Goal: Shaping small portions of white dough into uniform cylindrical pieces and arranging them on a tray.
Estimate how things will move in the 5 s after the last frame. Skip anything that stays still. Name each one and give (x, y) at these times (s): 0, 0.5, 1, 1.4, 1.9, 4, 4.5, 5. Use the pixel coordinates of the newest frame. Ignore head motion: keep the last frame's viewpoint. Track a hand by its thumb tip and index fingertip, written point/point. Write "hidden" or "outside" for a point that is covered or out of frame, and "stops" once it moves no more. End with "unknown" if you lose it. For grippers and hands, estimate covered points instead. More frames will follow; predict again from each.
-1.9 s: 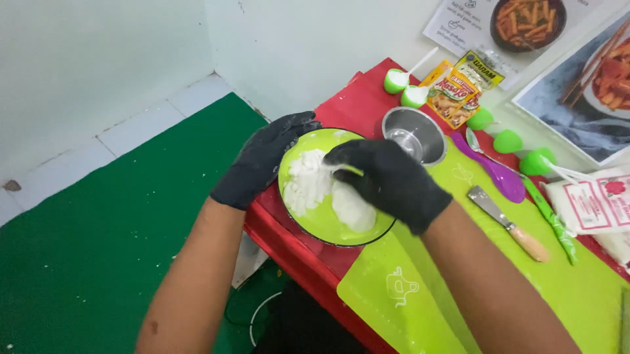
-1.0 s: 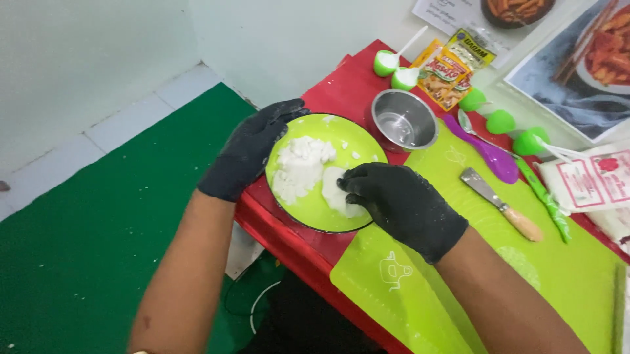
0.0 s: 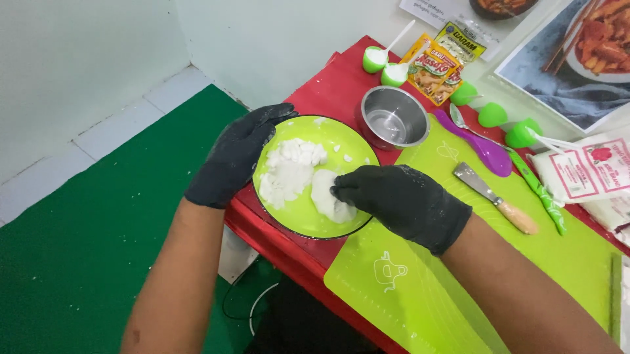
left hand: (275, 125)/(287, 109) (277, 126)/(289, 110) (273, 122)/(286, 108) (278, 124)/(290, 110) (276, 124)/(288, 110) (553, 194)/(586, 200) (487, 155)/(514, 147) (506, 165)/(540, 169)
right hand: (356, 202)/(340, 198) (349, 187)/(345, 181) (353, 196)/(341, 178) (354, 193)/(344, 190) (361, 190)/(347, 179) (599, 242)/(619, 205) (517, 232)/(524, 211) (517, 238)/(528, 224)

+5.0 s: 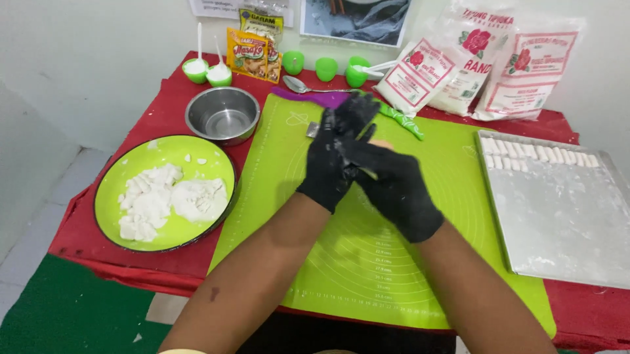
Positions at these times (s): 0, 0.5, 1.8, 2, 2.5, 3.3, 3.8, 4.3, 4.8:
small piece of white dough: hidden (351, 146) hidden hidden hidden hidden (346, 137) (323, 97) (295, 49)
left hand: (328, 108)/(353, 98) (354, 112)/(367, 99) (377, 141)/(394, 123) (365, 126)/(389, 120) (324, 92)/(333, 69) (319, 97)/(329, 80) (322, 100)/(348, 85) (298, 101)/(306, 83) (352, 108)/(372, 95)
right hand: (344, 167)/(342, 151) (359, 147)/(356, 120) (402, 155)/(424, 139) (373, 120)/(391, 98) (410, 126)/(396, 116) (344, 127)/(334, 108) (341, 142)/(342, 122) (310, 149)/(297, 125) (292, 64)/(283, 41)

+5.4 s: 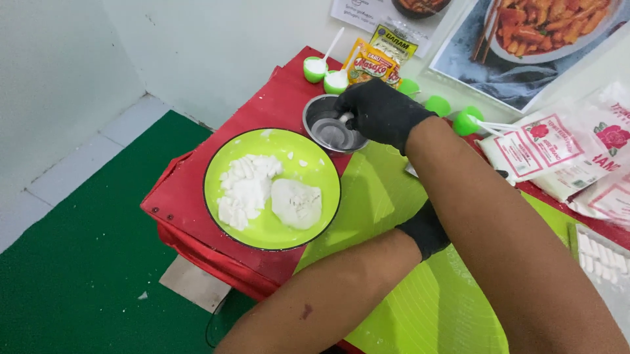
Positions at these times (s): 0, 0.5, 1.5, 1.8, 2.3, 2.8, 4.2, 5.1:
small piece of white dough: (346, 118) (346, 125) (397, 79) (471, 164) hidden hidden (440, 120) hidden
metal scraper with wooden handle: (411, 169) (411, 169) (411, 169) (411, 169) (411, 169) (411, 169) (474, 177) (556, 187)
left hand: (459, 165)/(471, 167) (388, 173)/(400, 172) (438, 160)/(455, 154) (420, 134)/(456, 131) (451, 184)/(460, 168) (418, 149)/(443, 138) (447, 123)/(442, 106) (510, 180)/(538, 193)
right hand: (342, 124)/(339, 117) (337, 129)/(336, 124) (401, 80)/(392, 65) (469, 156)/(473, 147) (489, 209)/(495, 163) (453, 210)/(474, 171) (479, 191)/(480, 171) (535, 199)/(514, 167)

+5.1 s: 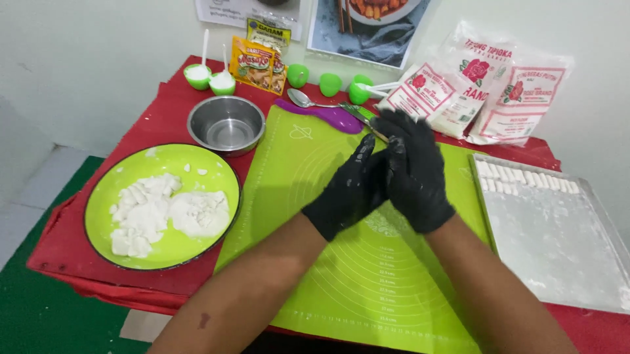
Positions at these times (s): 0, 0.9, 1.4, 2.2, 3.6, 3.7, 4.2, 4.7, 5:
small piece of white dough: hidden hidden (353, 181) (338, 186) (365, 177) (383, 164) (389, 165) (406, 181) (403, 185)
left hand: (381, 130)/(405, 135) (349, 141)/(366, 130) (299, 117)/(315, 94) (322, 128)/(310, 102) (335, 135)/(356, 118) (350, 137)/(370, 121) (321, 105)/(324, 75) (378, 170)/(381, 150) (364, 188)/(371, 162)
right hand: (390, 141)/(372, 118) (370, 135)/(397, 112) (342, 191)/(345, 170) (335, 194)/(332, 163) (370, 172)/(365, 139) (378, 157)/(396, 128) (372, 177)/(377, 154) (395, 190)/(393, 171) (398, 190)/(390, 175)

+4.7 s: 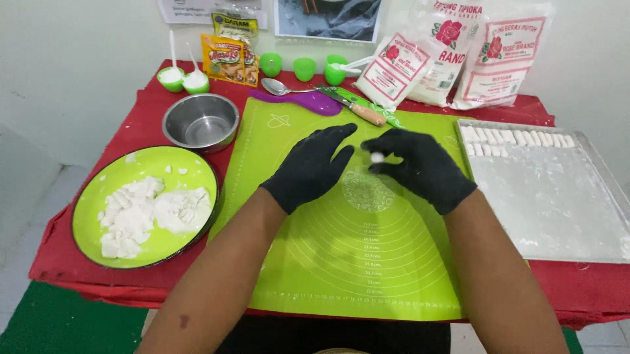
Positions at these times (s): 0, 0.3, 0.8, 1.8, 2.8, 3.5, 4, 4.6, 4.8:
small piece of white dough: (377, 157) (375, 162) (361, 172) hidden (352, 172) (356, 165) (354, 173) (351, 182) (351, 178)
left hand: (353, 150)/(354, 129) (341, 169)/(346, 143) (345, 200)/(348, 161) (323, 202)/(322, 152) (321, 225)/(314, 146) (362, 175)/(358, 146) (357, 163)/(356, 144) (343, 212)/(334, 150) (342, 213)/(334, 150)
right hand: (368, 168)/(363, 148) (372, 167)/(362, 153) (364, 180)/(351, 164) (360, 206)/(337, 205) (360, 184)/(342, 168) (354, 172)/(348, 156) (354, 167)/(347, 152) (356, 186)/(344, 176) (356, 191)/(339, 169)

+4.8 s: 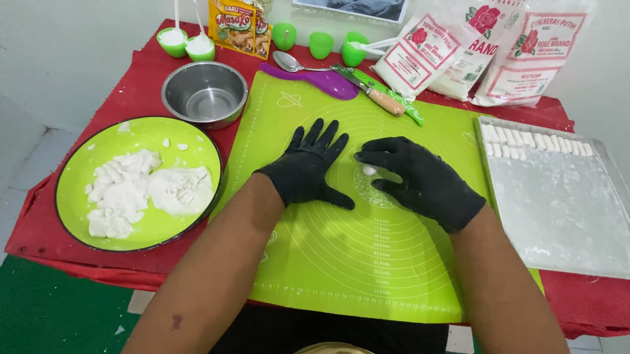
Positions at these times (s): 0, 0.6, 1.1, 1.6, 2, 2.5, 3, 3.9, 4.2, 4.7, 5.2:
small piece of white dough: (369, 169) (366, 172) (365, 176) (364, 180) (365, 177) (369, 173) hidden hidden hidden hidden (403, 203)
left hand: (353, 205)/(349, 136) (354, 206)/(350, 137) (352, 205)/(350, 136) (352, 205)/(350, 136) (351, 205)/(350, 136) (353, 205)/(350, 136) (350, 210)/(341, 133) (353, 233)/(332, 173) (346, 243)/(321, 173) stops
right hand: (373, 183)/(358, 158) (372, 188)/(356, 163) (374, 181)/(354, 164) (369, 185)/(354, 169) (367, 187)/(354, 169) (368, 181)/(356, 164) (347, 197)/(342, 151) (357, 224)/(347, 179) (305, 156)/(295, 118) (336, 185)/(329, 141) (403, 245)/(402, 191)

